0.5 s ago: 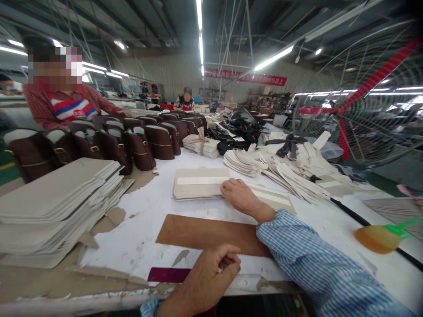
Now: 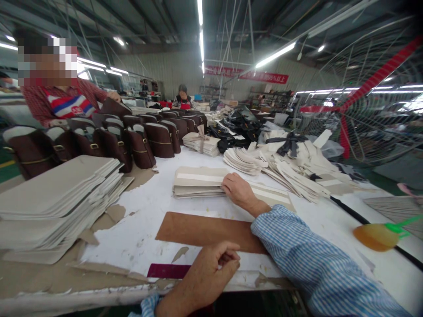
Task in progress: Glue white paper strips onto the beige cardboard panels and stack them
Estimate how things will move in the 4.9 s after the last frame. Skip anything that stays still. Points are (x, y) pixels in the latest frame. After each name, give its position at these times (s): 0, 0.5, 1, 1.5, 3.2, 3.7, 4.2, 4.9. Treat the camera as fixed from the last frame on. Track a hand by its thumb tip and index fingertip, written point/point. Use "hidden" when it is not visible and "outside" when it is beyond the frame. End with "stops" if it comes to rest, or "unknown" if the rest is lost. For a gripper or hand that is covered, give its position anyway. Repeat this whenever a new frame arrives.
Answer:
beige cardboard panel: (202, 177) (204, 181) (224, 245) (217, 249) hidden hidden (232, 253) (231, 251)
glue bottle with green nozzle: (378, 236) (378, 236) (378, 236) (378, 236) hidden hidden (260, 218) (230, 218)
left hand: (236, 265)/(242, 253) (234, 265)/(240, 255) (255, 303)/(263, 306) (239, 266)/(243, 254) unknown
right hand: (222, 185)/(223, 189) (235, 179)/(230, 180) (263, 273)/(252, 274) (304, 247)/(295, 237) unknown

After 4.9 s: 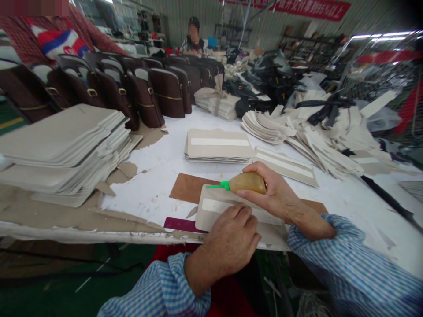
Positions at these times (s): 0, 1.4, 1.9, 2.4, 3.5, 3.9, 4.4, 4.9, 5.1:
glue bottle with green nozzle: (246, 184) (234, 176) (243, 176) (248, 176) (260, 177) (262, 176) (268, 177) (273, 178) (277, 179)
left hand: (262, 236)/(254, 236) (261, 235)/(255, 227) (262, 236)/(255, 227) (262, 235)/(256, 223) (260, 234)/(257, 223) stops
right hand: (238, 191)/(243, 175) (229, 183)/(231, 173) (237, 183)/(238, 171) (242, 183)/(244, 174) (254, 184)/(256, 174) (258, 182)/(257, 173) (261, 184)/(260, 173) (267, 186)/(267, 175) (270, 186)/(270, 176)

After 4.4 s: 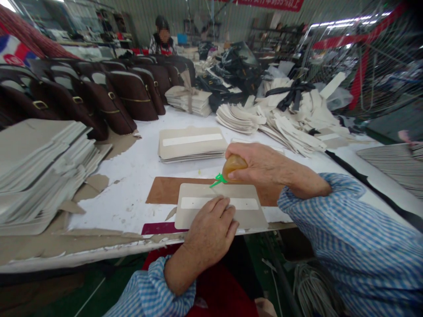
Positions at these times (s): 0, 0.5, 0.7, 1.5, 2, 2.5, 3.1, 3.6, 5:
glue bottle with green nozzle: (234, 168) (239, 168) (242, 168) (271, 171) (292, 174) (274, 174) (263, 171) (351, 171) (355, 183)
left hand: (237, 222)/(235, 211) (235, 221)/(235, 210) (236, 222)/(235, 210) (235, 222)/(235, 209) (234, 221)/(234, 210) (235, 222)/(235, 210) (235, 222)/(235, 210) (230, 219)/(236, 209) (227, 218)/(231, 207)
right hand: (230, 175)/(229, 165) (236, 176)/(236, 166) (239, 176)/(239, 166) (266, 177)/(267, 169) (283, 180)/(287, 171) (267, 179)/(271, 172) (256, 176)/(258, 162) (361, 168)/(360, 167) (294, 155)/(299, 150)

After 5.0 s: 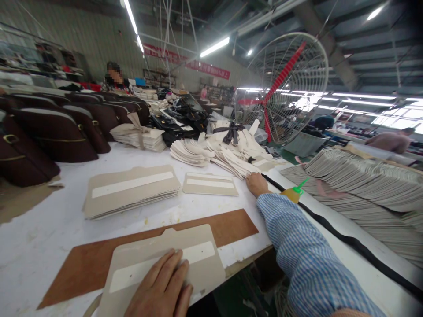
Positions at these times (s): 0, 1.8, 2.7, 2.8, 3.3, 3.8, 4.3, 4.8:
beige cardboard panel: (165, 268) (169, 276) (174, 274) (174, 274) (175, 274) (177, 273) (175, 273) (171, 271)
white paper strip: hidden (176, 247) (171, 243) (171, 243) (172, 245) (174, 244) (173, 244) (169, 243)
left hand: (183, 284)/(187, 264) (117, 273)/(122, 273) (119, 258)/(114, 246) (119, 258)/(113, 245) (120, 259)/(114, 241) (120, 261)/(114, 241) (122, 258)/(126, 249) (124, 254)/(126, 256)
right hand: (244, 182)/(247, 178) (218, 252)/(216, 261) (205, 230)/(213, 229) (206, 230)/(212, 229) (207, 235)/(211, 237) (209, 235)/(214, 233) (208, 233)/(212, 232) (208, 232)/(209, 231)

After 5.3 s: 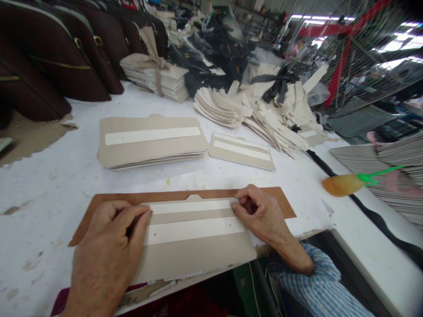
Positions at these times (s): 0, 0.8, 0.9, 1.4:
left hand: (145, 211)/(147, 211) (142, 222)/(148, 209) (159, 227)/(163, 213) (183, 226)/(178, 216)
right hand: (236, 203)/(237, 203) (245, 200)/(235, 200) (240, 209)/(225, 205) (220, 216)/(208, 215)

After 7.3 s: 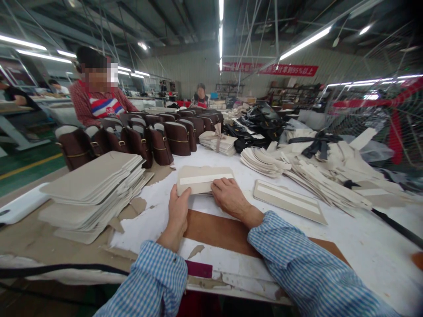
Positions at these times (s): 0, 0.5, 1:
beige cardboard panel: (206, 178) (206, 174) (216, 162)
right hand: (214, 191)/(213, 190) (211, 184)/(214, 187) (239, 167)/(235, 163)

